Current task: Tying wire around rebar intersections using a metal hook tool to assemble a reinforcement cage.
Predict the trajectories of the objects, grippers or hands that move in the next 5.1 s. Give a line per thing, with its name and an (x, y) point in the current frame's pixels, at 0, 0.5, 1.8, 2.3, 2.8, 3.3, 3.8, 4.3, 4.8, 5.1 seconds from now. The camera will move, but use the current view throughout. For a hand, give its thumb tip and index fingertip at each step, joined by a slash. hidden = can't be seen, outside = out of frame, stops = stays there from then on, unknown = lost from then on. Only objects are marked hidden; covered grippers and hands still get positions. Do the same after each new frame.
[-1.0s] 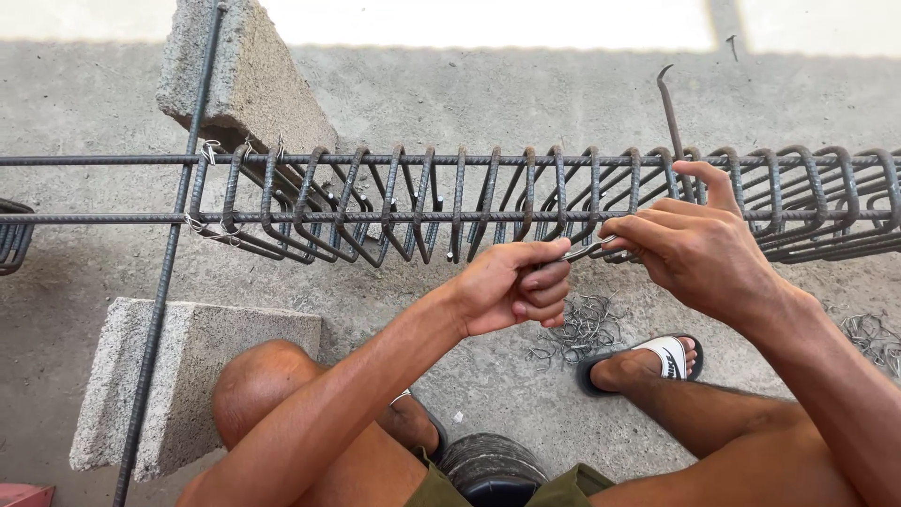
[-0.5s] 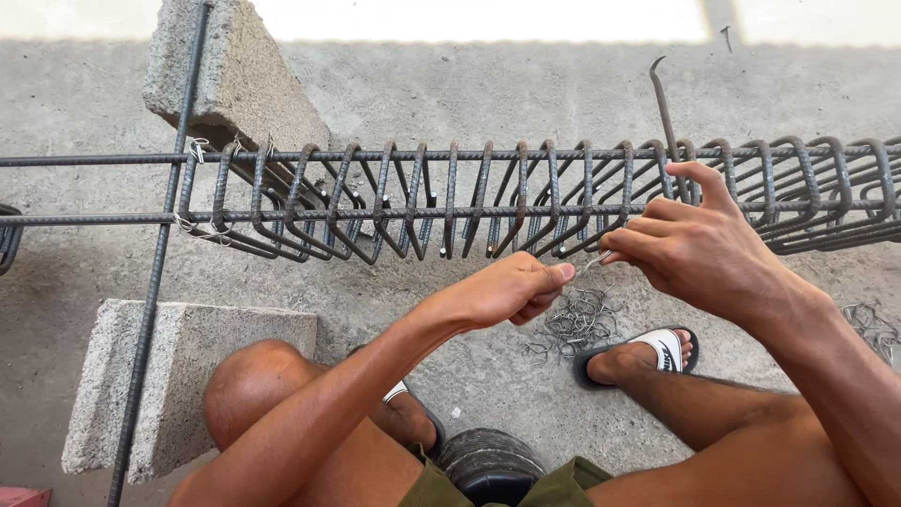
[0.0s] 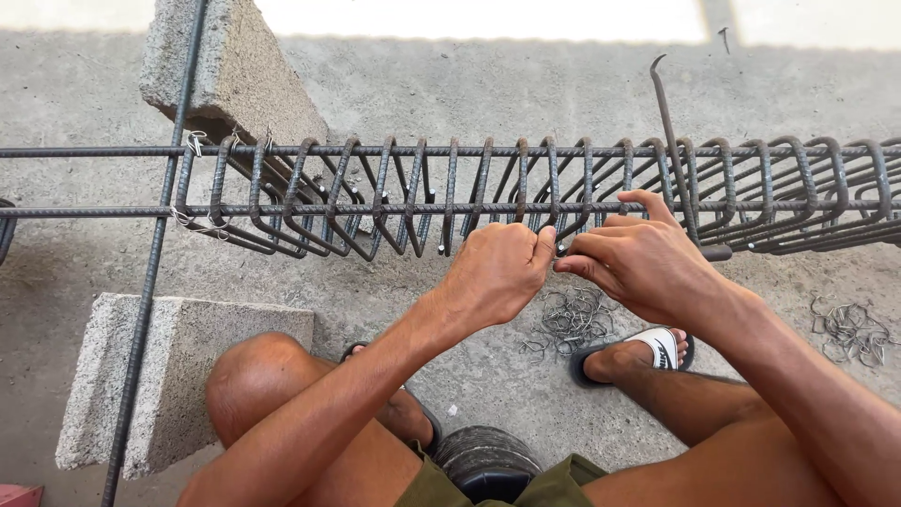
short thin tie wire: (555, 256) hidden (560, 219) (562, 232) (559, 238) (556, 231) (553, 242) (558, 238) (546, 262) (499, 250)
left hand: (552, 235)/(516, 284) (547, 219)/(526, 270) (532, 200)/(542, 232) (536, 220)/(512, 267) (539, 229)/(506, 276) (539, 212)/(515, 254) (540, 227)/(521, 271) (538, 228)/(504, 264) (523, 256)/(489, 281) (474, 225)/(438, 255)
right hand: (565, 273)/(591, 275) (559, 241)/(594, 260) (602, 242)/(599, 238) (600, 243)/(600, 233) (599, 237)/(597, 244) (562, 227)/(574, 220) (567, 246)/(571, 233) (617, 256)/(588, 230) (585, 264)/(585, 265) (530, 269)/(554, 275)

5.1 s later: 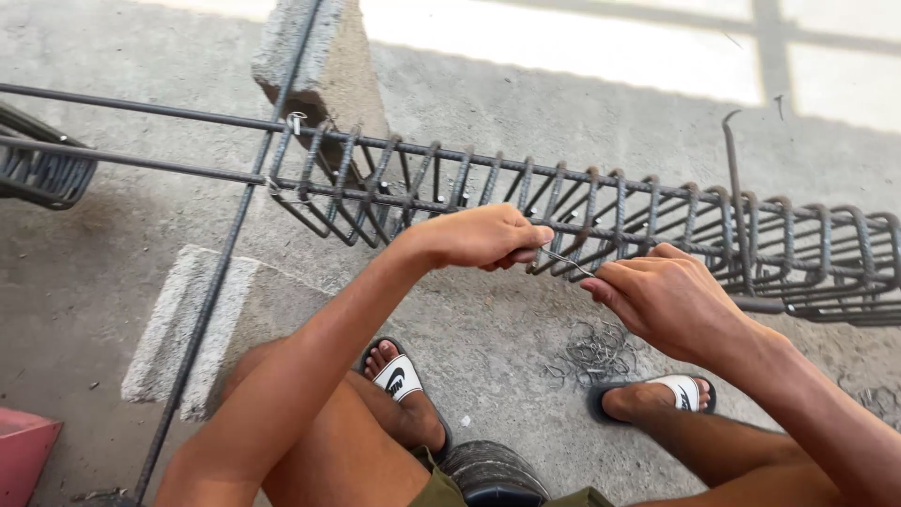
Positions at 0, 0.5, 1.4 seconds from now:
short thin tie wire: (567, 262) (402, 267) (377, 250)
left hand: (550, 234)/(514, 256) (339, 151)/(333, 169) (373, 180)/(357, 180)
right hand: (592, 285)/(612, 295) (413, 290)/(420, 328) (373, 270)/(367, 306)

